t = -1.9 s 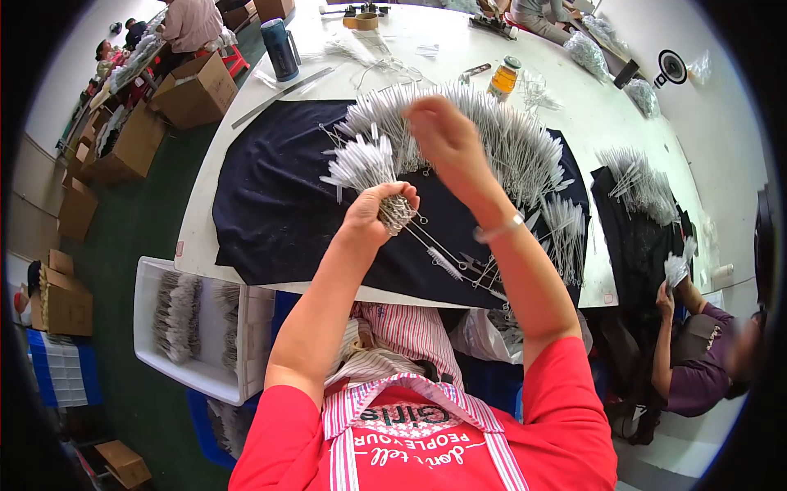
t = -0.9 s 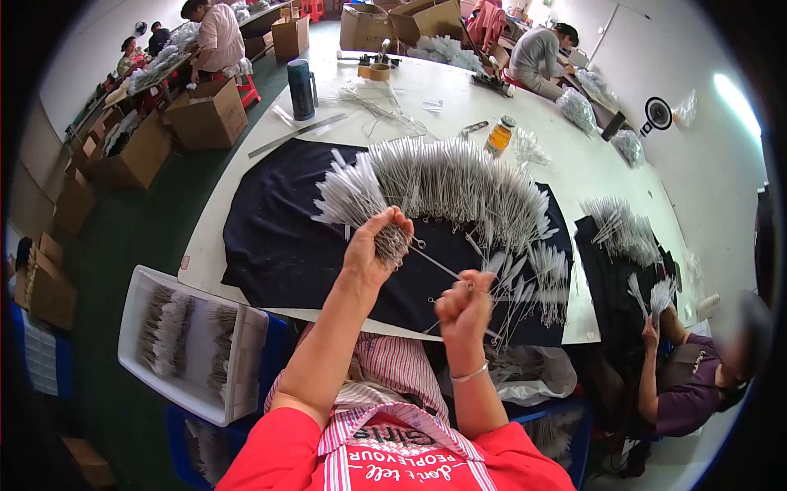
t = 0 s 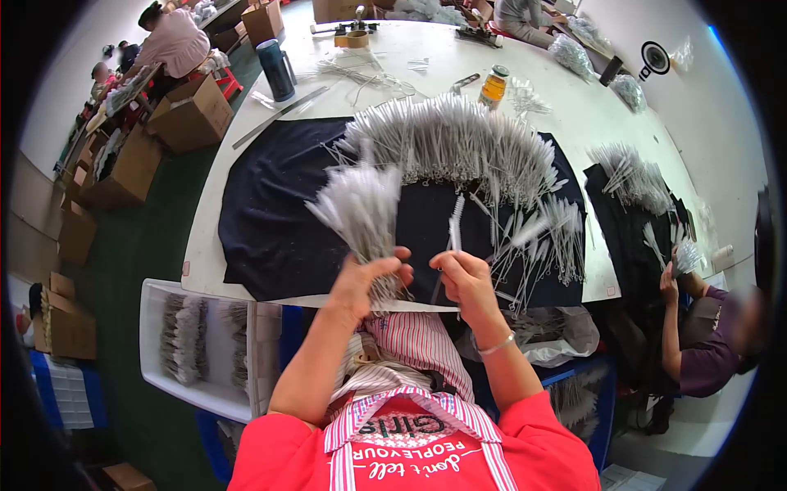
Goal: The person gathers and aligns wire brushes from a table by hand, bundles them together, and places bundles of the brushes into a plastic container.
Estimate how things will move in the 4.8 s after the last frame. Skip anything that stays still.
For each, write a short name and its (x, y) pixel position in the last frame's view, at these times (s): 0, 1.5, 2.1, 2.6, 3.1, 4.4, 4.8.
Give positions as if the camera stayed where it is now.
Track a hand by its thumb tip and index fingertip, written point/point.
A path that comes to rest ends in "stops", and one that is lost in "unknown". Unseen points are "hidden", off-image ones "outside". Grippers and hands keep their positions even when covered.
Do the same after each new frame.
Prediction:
large bundle of white wire brushes: (365, 221) (344, 244) (386, 220) (389, 258) (414, 293) (290, 245) (288, 248)
left hand: (395, 264)/(396, 248) (365, 232)/(379, 226) (393, 201)/(401, 189) (396, 254)/(415, 243) (441, 321)/(448, 313) (340, 296)/(331, 269) (341, 307)/(334, 274)
right hand: (445, 258)/(435, 269) (339, 305)/(370, 240) (375, 202)/(388, 207) (388, 273)/(402, 264) (449, 261)/(443, 259) (330, 248)/(334, 234) (328, 254)/(339, 227)

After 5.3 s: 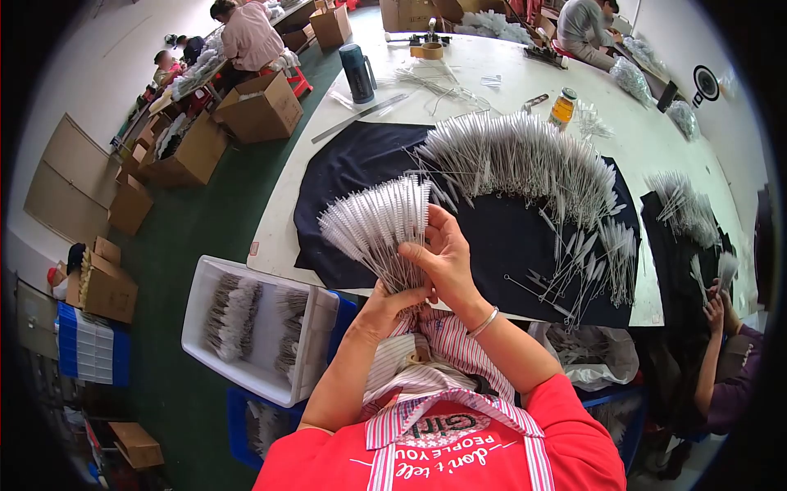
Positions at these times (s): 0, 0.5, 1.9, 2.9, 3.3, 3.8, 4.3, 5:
large bundle of white wire brushes: (385, 233) (383, 234) (384, 241) (385, 231) (381, 222) (365, 230) (377, 233) (391, 231)
single white wire brush: hidden hidden hidden hidden hidden (544, 140) (618, 221) hidden
left hand: (426, 290)/(424, 278) (420, 294)/(417, 288) (414, 300)/(414, 292) (409, 281)/(400, 269) (403, 266)/(389, 245) (405, 269)/(405, 266) (419, 285)/(419, 278) (429, 294)/(430, 261)
right hand: (401, 247)/(427, 202) (410, 190)/(409, 177) (403, 199)/(404, 190) (373, 165)/(383, 161) (376, 230)/(385, 211) (617, 96)/(604, 102) (624, 199)/(622, 210) (515, 223)/(524, 205)

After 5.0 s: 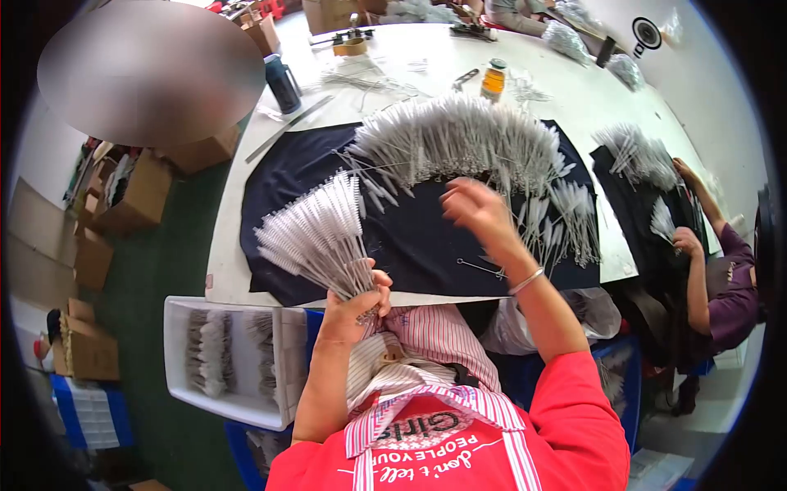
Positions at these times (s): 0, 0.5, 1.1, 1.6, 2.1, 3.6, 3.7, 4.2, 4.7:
large bundle of white wire brushes: (325, 241) (281, 243) (287, 221) (295, 229) (337, 226) (319, 212) (319, 211) (329, 204) (326, 204)
left hand: (377, 296)/(370, 263) (341, 275)/(329, 253) (339, 264)/(336, 250) (352, 269)/(335, 243) (386, 276)/(369, 246) (352, 251)/(352, 238) (349, 249)/(352, 238) (343, 243)/(346, 231) (339, 243)/(344, 236)
right hand: (452, 206)/(460, 185) (323, 227)/(321, 236) (316, 225)/(325, 209) (340, 206)/(335, 206) (556, 184)/(557, 185) (341, 217)/(337, 213) (342, 217)/(336, 213) (352, 211)/(347, 206) (339, 217)/(338, 211)

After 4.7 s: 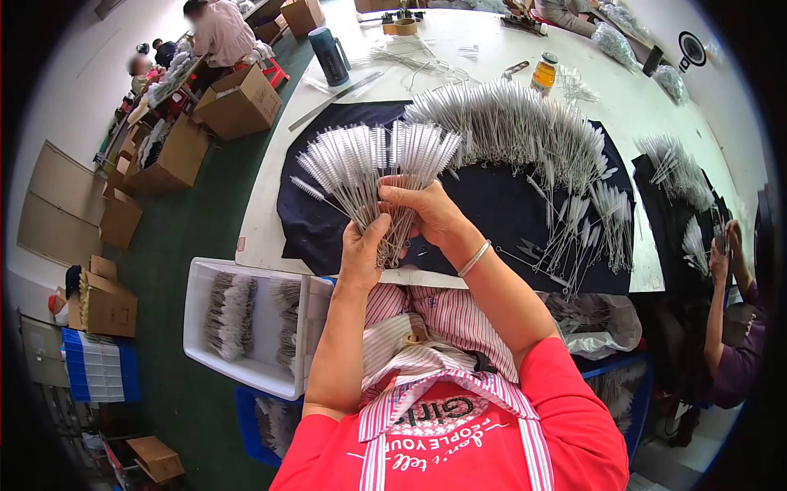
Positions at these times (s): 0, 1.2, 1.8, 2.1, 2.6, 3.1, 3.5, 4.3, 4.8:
large bundle of white wire brushes: (375, 174) (364, 190) (373, 188) (366, 190) (360, 187) (362, 201) (379, 183) (348, 191) (362, 176)
left hand: (384, 215)/(390, 209) (379, 230)/(371, 219) (376, 241)/(387, 214) (371, 222)/(373, 202) (350, 225)/(378, 208) (403, 268)/(397, 256) (400, 264)/(396, 236) (391, 257)/(390, 222) (386, 248)/(391, 208)
right hand: (388, 189)/(386, 183) (383, 195)/(383, 193) (385, 194)/(380, 191) (393, 193)/(376, 186) (378, 198)/(371, 195) (378, 237)/(357, 209) (348, 232)/(361, 197) (394, 194)/(386, 197) (399, 188)/(394, 181)

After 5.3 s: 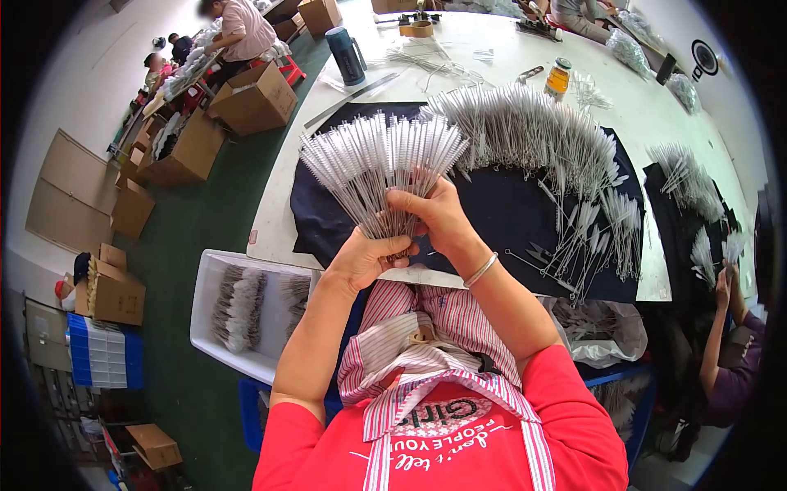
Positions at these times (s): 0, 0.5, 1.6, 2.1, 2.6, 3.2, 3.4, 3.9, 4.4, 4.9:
large bundle of white wire brushes: (381, 169) (403, 217) (327, 160) (322, 159) (323, 162) (326, 168) stops
small bundle of white wire brushes: hidden hidden (420, 146) (411, 134) (407, 132) (421, 185) (431, 193) (433, 182) (434, 226) (417, 202)
left hand: (406, 239)/(409, 212) (413, 301)/(432, 281) (339, 179)/(301, 181) (331, 179)/(296, 181) (333, 181)/(293, 171) (407, 162)/(421, 164) (419, 166)/(433, 167) (422, 166)/(434, 167) (407, 182)/(420, 177) (385, 163)/(396, 159)
right hand: (398, 193)/(395, 179) (421, 225)/(377, 223) (413, 164)/(431, 151) (425, 148)/(428, 148) (423, 145)/(428, 146) (411, 193)/(418, 206) (427, 187)/(437, 214) (448, 197)/(451, 200) (520, 198)/(510, 199) (494, 165)/(480, 144)

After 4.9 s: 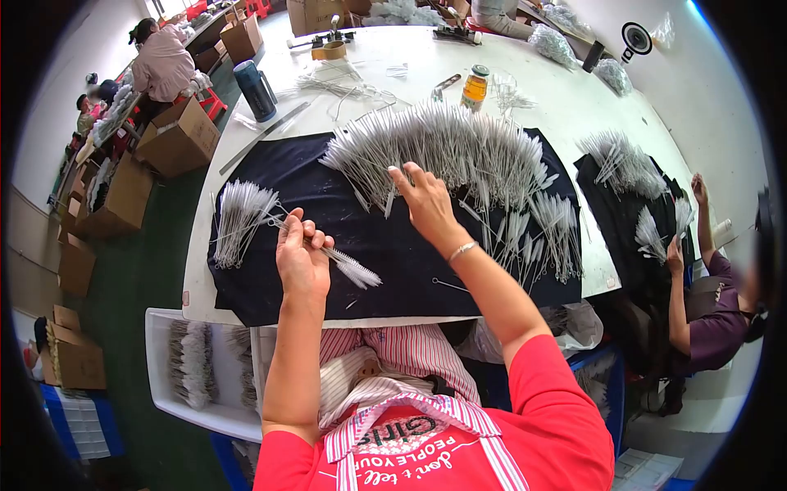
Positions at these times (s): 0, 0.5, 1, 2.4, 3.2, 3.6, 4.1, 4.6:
small bundle of white wire brushes: (330, 253) (338, 229) (384, 252) (382, 242) (352, 232) (339, 255) (316, 232) (335, 230)
left hand: (291, 217)/(302, 211) (326, 203)/(336, 193) (365, 214)/(370, 197) (406, 236)/(410, 243) (363, 293)/(376, 289) (355, 305)/(368, 297) (334, 290)/(341, 283) (327, 284)/(344, 280)
right hand: (408, 196)/(391, 176) (408, 163)/(402, 158) (482, 172)/(474, 175) (476, 260)/(466, 281) (347, 259)/(342, 255) (326, 221)/(315, 172) (314, 274)/(316, 266) (320, 262)/(320, 262)

